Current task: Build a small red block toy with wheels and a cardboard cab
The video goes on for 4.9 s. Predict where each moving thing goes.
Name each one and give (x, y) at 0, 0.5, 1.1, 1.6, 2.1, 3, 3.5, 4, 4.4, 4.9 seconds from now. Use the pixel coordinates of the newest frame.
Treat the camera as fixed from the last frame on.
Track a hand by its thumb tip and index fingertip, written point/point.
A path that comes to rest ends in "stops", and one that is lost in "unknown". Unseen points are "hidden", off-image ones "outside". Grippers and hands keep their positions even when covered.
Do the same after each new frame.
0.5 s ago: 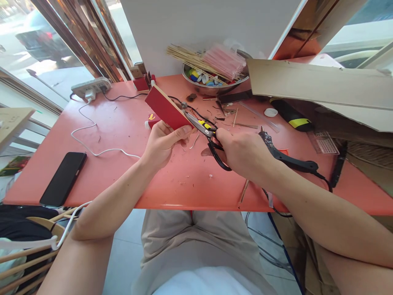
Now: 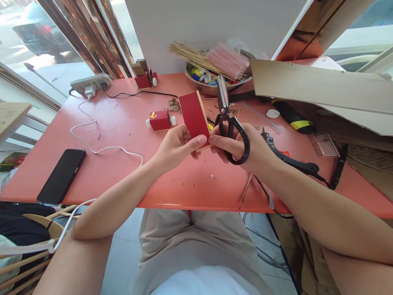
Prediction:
black-handled scissors: (226, 121) (221, 129) (238, 107) (217, 134) (209, 139) (210, 138) (209, 141) (210, 140) (210, 143) (207, 149)
red-covered cardboard piece: (195, 117) (192, 124) (209, 152) (179, 111) (172, 107) (173, 110) (177, 112) (176, 113) (184, 118) (182, 122)
left hand: (220, 140)/(203, 139) (208, 129)/(198, 128) (220, 135)/(203, 157) (195, 119)/(184, 116) (196, 120)/(181, 116) (196, 126)/(180, 118) (200, 129)/(182, 122) (203, 130)/(182, 123) (208, 134)/(189, 130) (196, 119)/(185, 120)
right hand: (195, 142)/(211, 143) (202, 132)/(208, 145) (208, 136)/(219, 133) (208, 142)/(207, 150) (198, 151)/(207, 145) (203, 146)/(211, 140) (194, 147)/(209, 144) (194, 148)/(208, 146) (192, 146)/(207, 144) (194, 147)/(208, 164)

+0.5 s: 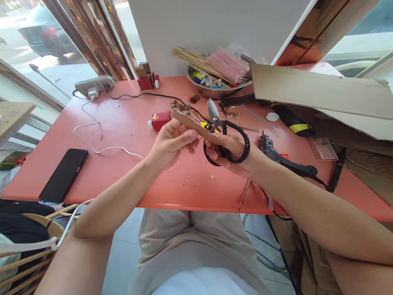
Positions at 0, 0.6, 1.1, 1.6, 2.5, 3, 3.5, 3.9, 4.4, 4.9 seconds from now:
black-handled scissors: (221, 131) (238, 110) (217, 136) (210, 140) (211, 139) (209, 142) (210, 142) (210, 144) (207, 150) (207, 153)
red-covered cardboard piece: (193, 125) (209, 153) (181, 113) (174, 109) (175, 112) (179, 114) (178, 114) (186, 119) (183, 123) (183, 125)
left hand: (208, 131)/(198, 130) (220, 137)/(203, 158) (196, 121)/(185, 117) (197, 121)/(183, 118) (197, 127)/(181, 120) (201, 130)/(183, 124) (204, 132)/(183, 124) (209, 136)/(190, 131) (198, 121)/(187, 122) (198, 122)/(184, 124)
right hand: (203, 133)/(209, 147) (209, 137)/(219, 134) (209, 143)/(207, 151) (199, 152)/(207, 146) (203, 147)/(212, 142) (194, 148)/(210, 146) (195, 150)/(208, 148) (193, 147)/(207, 146) (195, 148)/(208, 165) (201, 156)/(205, 170)

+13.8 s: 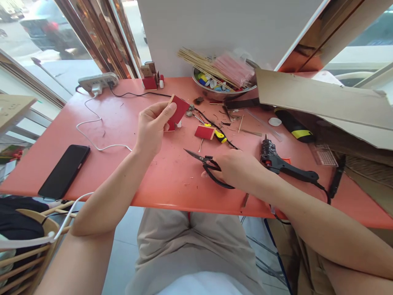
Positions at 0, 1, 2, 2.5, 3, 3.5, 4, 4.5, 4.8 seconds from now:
black-handled scissors: (208, 165) (226, 120) (216, 134) (211, 139) stops
red-covered cardboard piece: (177, 111) (198, 135) (185, 119) (184, 119) (186, 120) (185, 119) (189, 125) (192, 129) (192, 129)
left hand: (182, 100)/(176, 109) (215, 142)/(201, 137) (201, 121)/(185, 121) (202, 122)/(186, 122) (206, 123)/(187, 123) (208, 124)/(189, 125) (209, 132)/(194, 130) (214, 139)/(200, 135) (212, 139)/(198, 135)
right hand: (207, 167)/(217, 171) (195, 140)/(220, 140) (198, 142)/(211, 142) (197, 149)/(204, 140) (201, 148)/(207, 138) (196, 145)/(207, 142) (203, 146)/(210, 142) (200, 146)/(208, 142) (206, 146)/(208, 144)

